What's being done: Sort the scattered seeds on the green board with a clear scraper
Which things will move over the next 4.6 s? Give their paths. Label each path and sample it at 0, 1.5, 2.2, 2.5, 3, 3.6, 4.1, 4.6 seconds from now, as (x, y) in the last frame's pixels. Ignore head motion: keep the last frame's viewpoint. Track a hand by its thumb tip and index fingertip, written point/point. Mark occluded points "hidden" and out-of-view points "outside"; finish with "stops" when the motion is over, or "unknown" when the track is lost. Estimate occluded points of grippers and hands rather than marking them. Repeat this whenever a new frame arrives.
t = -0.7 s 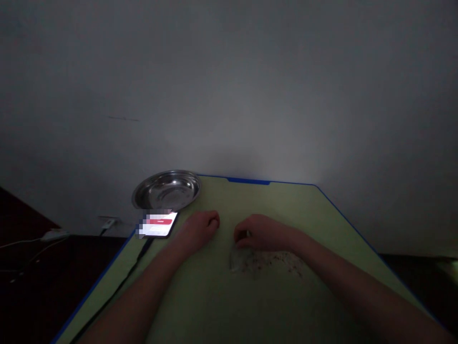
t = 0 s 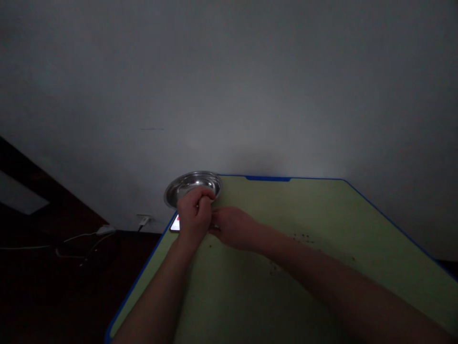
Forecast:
clear semicircular plastic scraper: (211, 232) (282, 290) (272, 258) (289, 239) (322, 214) (307, 223) (337, 249) (345, 302)
pile of mixed seeds and grains: (301, 240) (305, 246) (308, 255) (309, 258) (318, 257) (316, 252) (319, 256) (319, 257)
left hand: (204, 199)/(213, 202) (218, 202)/(224, 206) (221, 203)/(226, 208) (221, 203)/(227, 208) (223, 204)/(228, 209) stops
right hand: (211, 229)/(207, 234) (295, 287)/(296, 305) (286, 254)/(280, 264) (301, 236)/(297, 244) (321, 212)/(317, 213) (308, 217)/(304, 220) (348, 250)/(341, 255) (381, 325)/(355, 317)

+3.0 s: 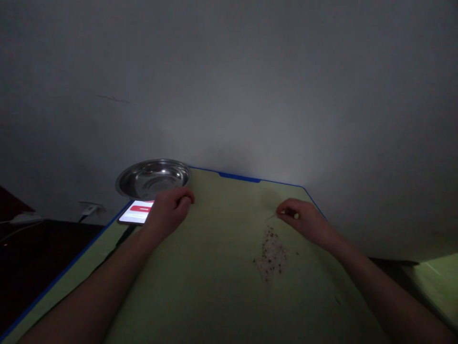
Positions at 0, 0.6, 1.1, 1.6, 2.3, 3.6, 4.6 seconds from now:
clear semicircular plastic scraper: (281, 216) (267, 224) (286, 248) (286, 295) (260, 227) (283, 235) (275, 207)
pile of mixed seeds and grains: (271, 255) (271, 250) (271, 254) (272, 255) (258, 222) stops
right hand: (280, 214)/(277, 215) (269, 219)/(265, 221) (294, 249)/(289, 253) (309, 312)/(291, 307) (265, 226)/(261, 229) (295, 239)/(289, 241) (274, 204)/(275, 202)

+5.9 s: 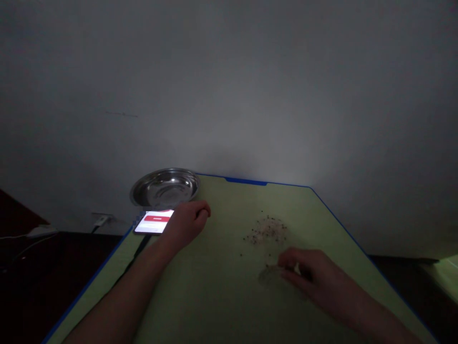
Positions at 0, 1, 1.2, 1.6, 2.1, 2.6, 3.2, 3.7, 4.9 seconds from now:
clear semicircular plastic scraper: (278, 279) (251, 208) (239, 212) (238, 254) (261, 270) (240, 306) outside (294, 261) (283, 284)
right hand: (282, 270)/(280, 273) (252, 202)/(250, 203) (241, 207)/(239, 206) (238, 242)/(231, 243) (265, 260)/(258, 260) (242, 293)/(236, 293) (273, 330)/(263, 333) (295, 245)/(291, 246) (288, 273)/(281, 274)

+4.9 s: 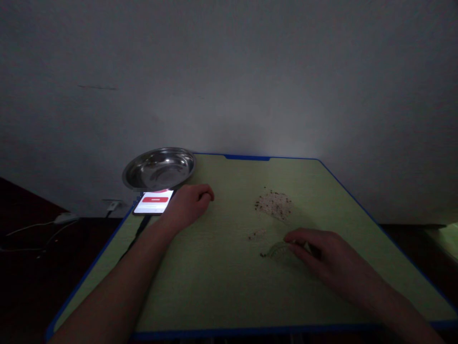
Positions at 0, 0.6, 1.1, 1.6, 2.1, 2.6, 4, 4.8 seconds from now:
clear semicircular plastic scraper: (286, 254) (279, 253) (263, 273) (263, 310) (280, 247) (271, 242) (264, 242) (265, 254)
right hand: (291, 244)/(283, 245) (281, 242)/(274, 243) (265, 259)/(258, 263) (269, 296)/(259, 300) (281, 234)/(275, 236) (271, 230)/(267, 232) (265, 233)/(260, 236) (266, 241)/(264, 246)

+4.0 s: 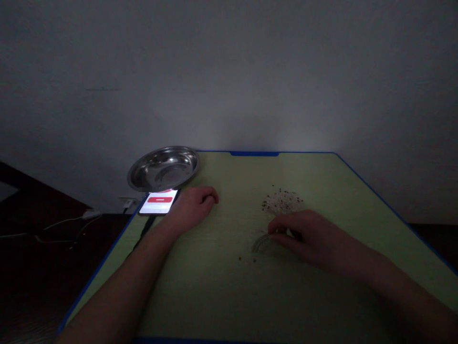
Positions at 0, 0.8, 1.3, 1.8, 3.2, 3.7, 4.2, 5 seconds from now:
clear semicircular plastic scraper: (272, 247) (273, 260) (274, 287) (275, 270) (282, 302) (275, 264) (264, 265) (256, 292)
right hand: (273, 238)/(268, 241) (274, 246)/(272, 252) (273, 273)/(274, 280) (274, 259)/(274, 269) (279, 289)/(287, 297) (271, 248)/(274, 255) (265, 248)/(264, 255) (251, 272)/(250, 277)

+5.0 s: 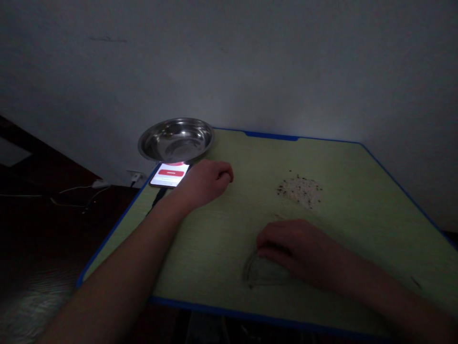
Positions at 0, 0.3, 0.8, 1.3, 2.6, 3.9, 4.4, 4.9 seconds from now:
clear semicircular plastic scraper: (266, 269) (272, 295) (281, 290) (344, 179) (291, 183) (276, 226) (333, 240) (383, 321)
pile of mixed seeds and grains: (300, 191) (300, 191) (300, 191) (300, 191) (289, 192) (293, 198) stops
right hand: (262, 250)/(260, 255) (267, 276)/(267, 283) (277, 272)/(277, 277) (341, 167)/(337, 167) (292, 173)/(287, 176) (281, 215)/(276, 219) (355, 234)/(345, 239) (395, 317)/(384, 325)

